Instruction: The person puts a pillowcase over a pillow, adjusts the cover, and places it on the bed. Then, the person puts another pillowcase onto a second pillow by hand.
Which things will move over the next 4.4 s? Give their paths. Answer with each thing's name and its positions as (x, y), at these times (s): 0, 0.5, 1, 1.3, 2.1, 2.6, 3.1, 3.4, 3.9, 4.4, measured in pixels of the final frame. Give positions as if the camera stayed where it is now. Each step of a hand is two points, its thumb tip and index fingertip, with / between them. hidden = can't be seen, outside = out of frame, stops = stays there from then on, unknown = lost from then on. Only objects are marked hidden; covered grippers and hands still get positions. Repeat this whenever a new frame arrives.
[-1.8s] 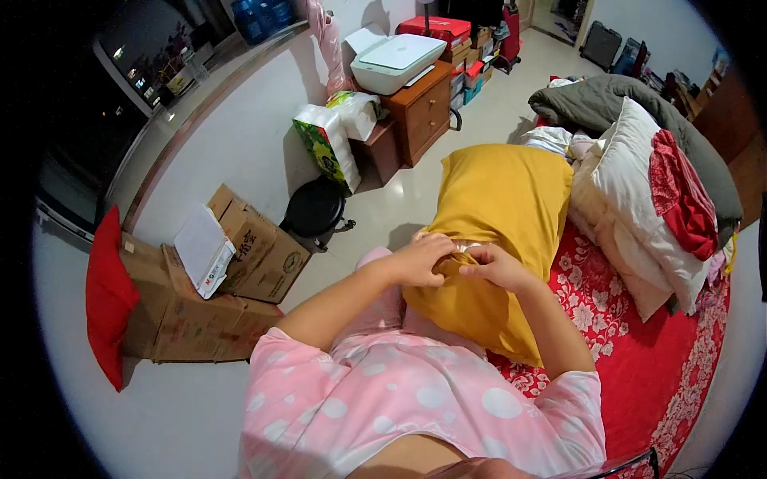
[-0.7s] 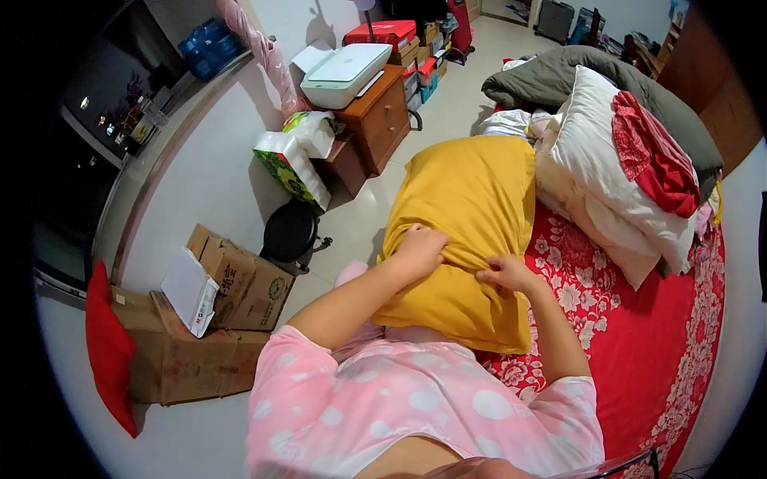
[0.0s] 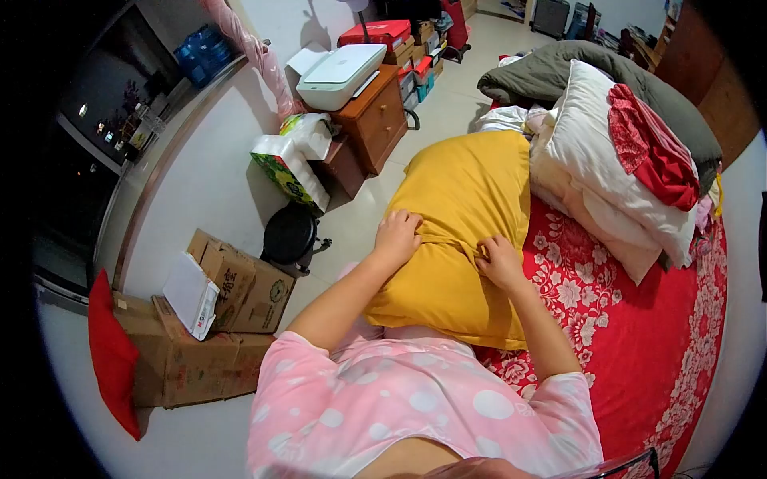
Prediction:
pillow in blue and yellow pillowcase: (458, 231) (462, 231) (461, 233) (465, 231) (464, 234) (462, 245) (476, 252) (466, 249) (427, 215) (426, 334)
left hand: (420, 232)/(416, 222) (428, 239)/(434, 228) (412, 220)/(403, 223) (425, 199)/(426, 199) (516, 310)/(520, 298) (405, 237)/(396, 236) (427, 201)/(427, 212) (407, 172)/(407, 171) (379, 112)/(385, 111) (387, 205)/(410, 203)
right hand: (481, 256)/(484, 243) (511, 260)/(509, 254) (499, 280)/(496, 277) (497, 267)/(499, 250) (552, 247)/(543, 248) (518, 239)/(536, 243) (512, 219)/(518, 227) (496, 218)/(502, 221) (483, 180)/(486, 183) (447, 401)/(458, 394)

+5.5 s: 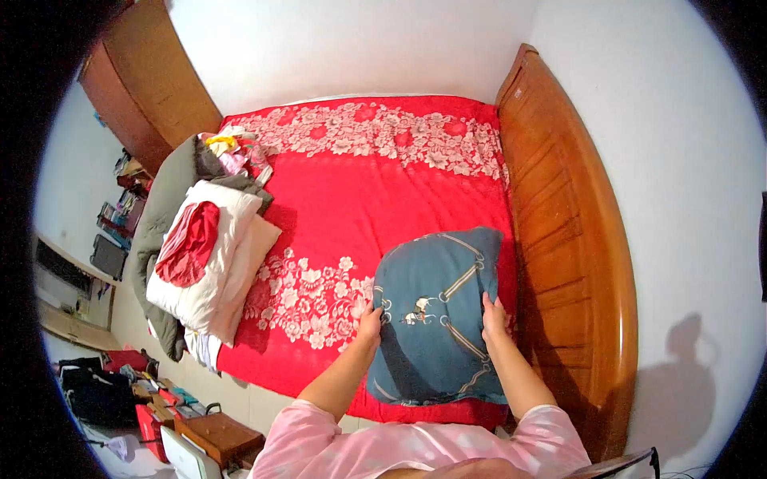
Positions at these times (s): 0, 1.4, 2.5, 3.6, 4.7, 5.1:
pillow in blue and yellow pillowcase: (436, 315) (472, 194) stops
red pillowcase: (188, 243) (188, 243) (191, 244) (226, 302) (249, 327) (257, 303)
left hand: (383, 306)/(384, 297) (373, 278)/(366, 265) (189, 272)/(189, 268) (215, 345)/(213, 333) (203, 333)/(198, 316) (171, 309)/(174, 301)
right hand: (485, 293)/(484, 291) (437, 245)/(441, 227) (256, 317)/(265, 311) (204, 289)/(210, 277) (232, 301)/(230, 304) (296, 253)/(297, 243)

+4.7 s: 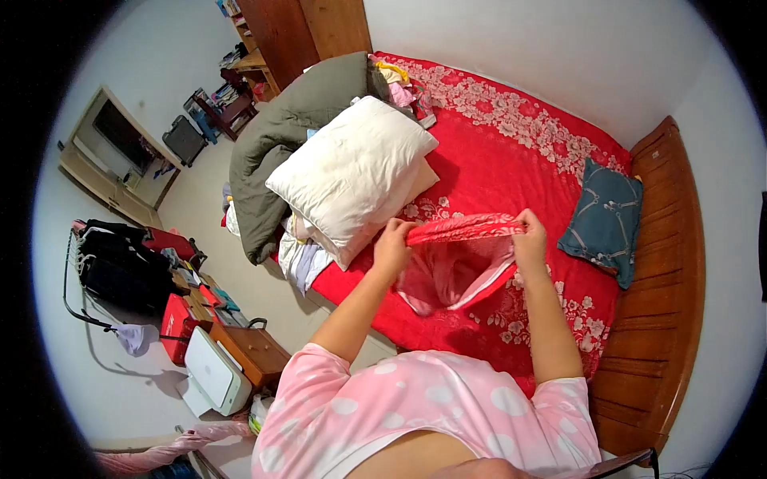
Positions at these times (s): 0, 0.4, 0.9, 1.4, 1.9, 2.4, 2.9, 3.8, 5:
red pillowcase: (458, 257) (455, 237) (422, 198) (411, 233) (410, 239) stops
white pillow: (352, 168) (352, 168) (352, 168) (352, 168) (345, 171) (361, 183) (384, 215) (492, 295) (472, 277)
left hand: (408, 245)/(414, 226) (360, 205)/(365, 198) (323, 198)/(328, 188) (355, 244)/(350, 236) (324, 215)/(309, 218) (364, 222)/(361, 221) (332, 224)/(323, 226) (460, 322)/(449, 299) (447, 286)/(440, 283)
right hand: (511, 227)/(515, 229) (547, 211)/(542, 203) (522, 172)/(511, 169) (467, 209)/(471, 202) (427, 235)/(439, 232) (410, 202)/(412, 219) (426, 239)/(430, 219) (551, 269)/(542, 257) (449, 239)/(449, 234)

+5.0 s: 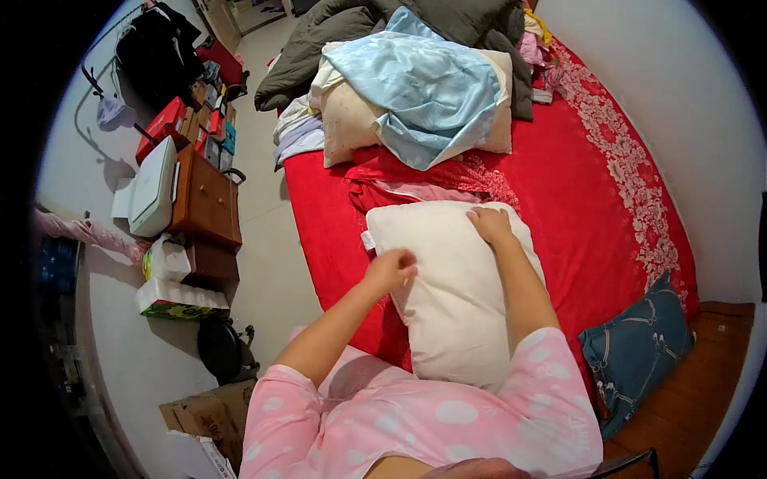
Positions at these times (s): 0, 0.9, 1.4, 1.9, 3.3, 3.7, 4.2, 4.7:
red pillowcase: (419, 186) (414, 185) (413, 213) (310, 169) (403, 236) (403, 236) (403, 228) (403, 238)
white pillow: (455, 287) (449, 285) (435, 330) (435, 330) (490, 333) (490, 324) (477, 331) (462, 339)
left hand: (416, 273)/(411, 262) (417, 279)/(422, 248) (384, 210)/(389, 196) (195, 180)/(188, 156) (455, 305)/(469, 296) (432, 308)/(444, 298) (380, 280)/(390, 259) (364, 252)/(360, 242)
right hand: (468, 217)/(474, 213) (459, 208)/(462, 202) (424, 278)/(420, 261) (412, 102)/(409, 94) (543, 245)/(548, 226) (429, 286)/(439, 248) (466, 265)/(465, 248) (512, 262)/(515, 231)

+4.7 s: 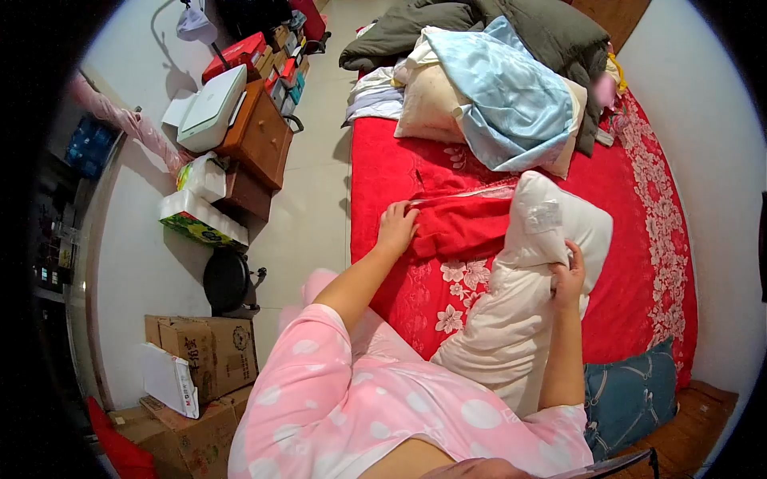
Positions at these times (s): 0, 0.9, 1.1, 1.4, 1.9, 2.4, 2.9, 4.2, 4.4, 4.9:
red pillowcase: (461, 216) (437, 203) (437, 186) (456, 203) (455, 194) (492, 185) (518, 196) (447, 222) (433, 186) (391, 134)
white pillow: (527, 293) (508, 279) (501, 281) (502, 286) (489, 283) (494, 286) (494, 297) (489, 312) (466, 285) (381, 206)
left hand: (416, 221)/(416, 211) (423, 204)/(423, 205) (417, 195)/(419, 195) (430, 232)/(430, 232) (432, 235)/(425, 215) (454, 196)/(447, 184) (508, 187)/(515, 178) (500, 270)/(502, 265) (438, 247)/(437, 232) (379, 223)/(351, 206)
right hand: (553, 266)/(563, 239) (498, 266)/(492, 232) (477, 266)/(467, 235) (455, 266)/(445, 242) (536, 230)/(547, 233) (501, 257)/(518, 237) (488, 251)/(496, 229) (505, 205)/(513, 187) (504, 188)/(502, 183) (469, 118)/(473, 116)

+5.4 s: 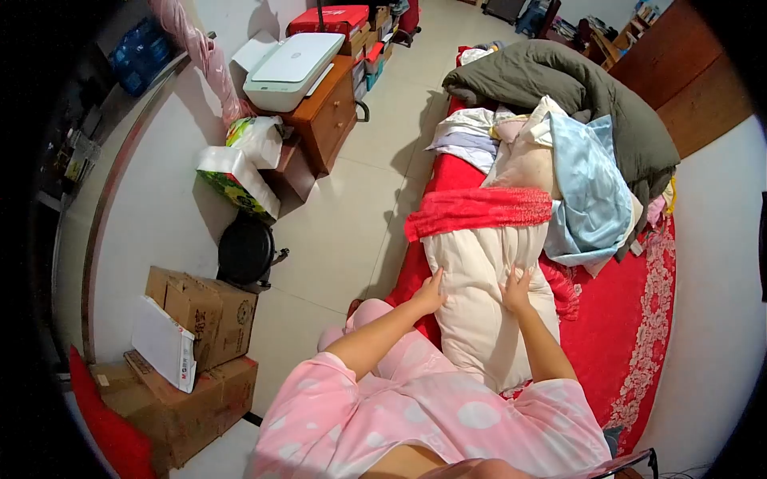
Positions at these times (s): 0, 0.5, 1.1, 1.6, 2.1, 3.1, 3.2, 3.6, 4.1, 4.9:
red pillowcase: (479, 208) (479, 208) (479, 208) (496, 197) (506, 197) (513, 199) (503, 183) (512, 162) (512, 194) (441, 215)
white pillow: (485, 293) (508, 305) (509, 294) (527, 287) (527, 290) (529, 293) (528, 291) (555, 299) (526, 308) (468, 296)
left hand: (447, 297)/(438, 265) (462, 327)/(468, 309) (447, 301)/(451, 292) (460, 220)/(454, 208) (481, 224)/(467, 196) (515, 266)/(510, 253) (490, 252)/(472, 229) (453, 171)/(447, 161) (532, 240)/(526, 228) (432, 283)/(429, 257)
right hand: (498, 285)/(514, 263) (454, 304)/(472, 266) (482, 273)/(481, 255) (544, 273)/(543, 251) (548, 268)/(547, 247) (569, 256)/(569, 237) (564, 258)/(564, 238) (594, 279)/(596, 259) (560, 277)/(561, 255) (477, 277)/(485, 261)

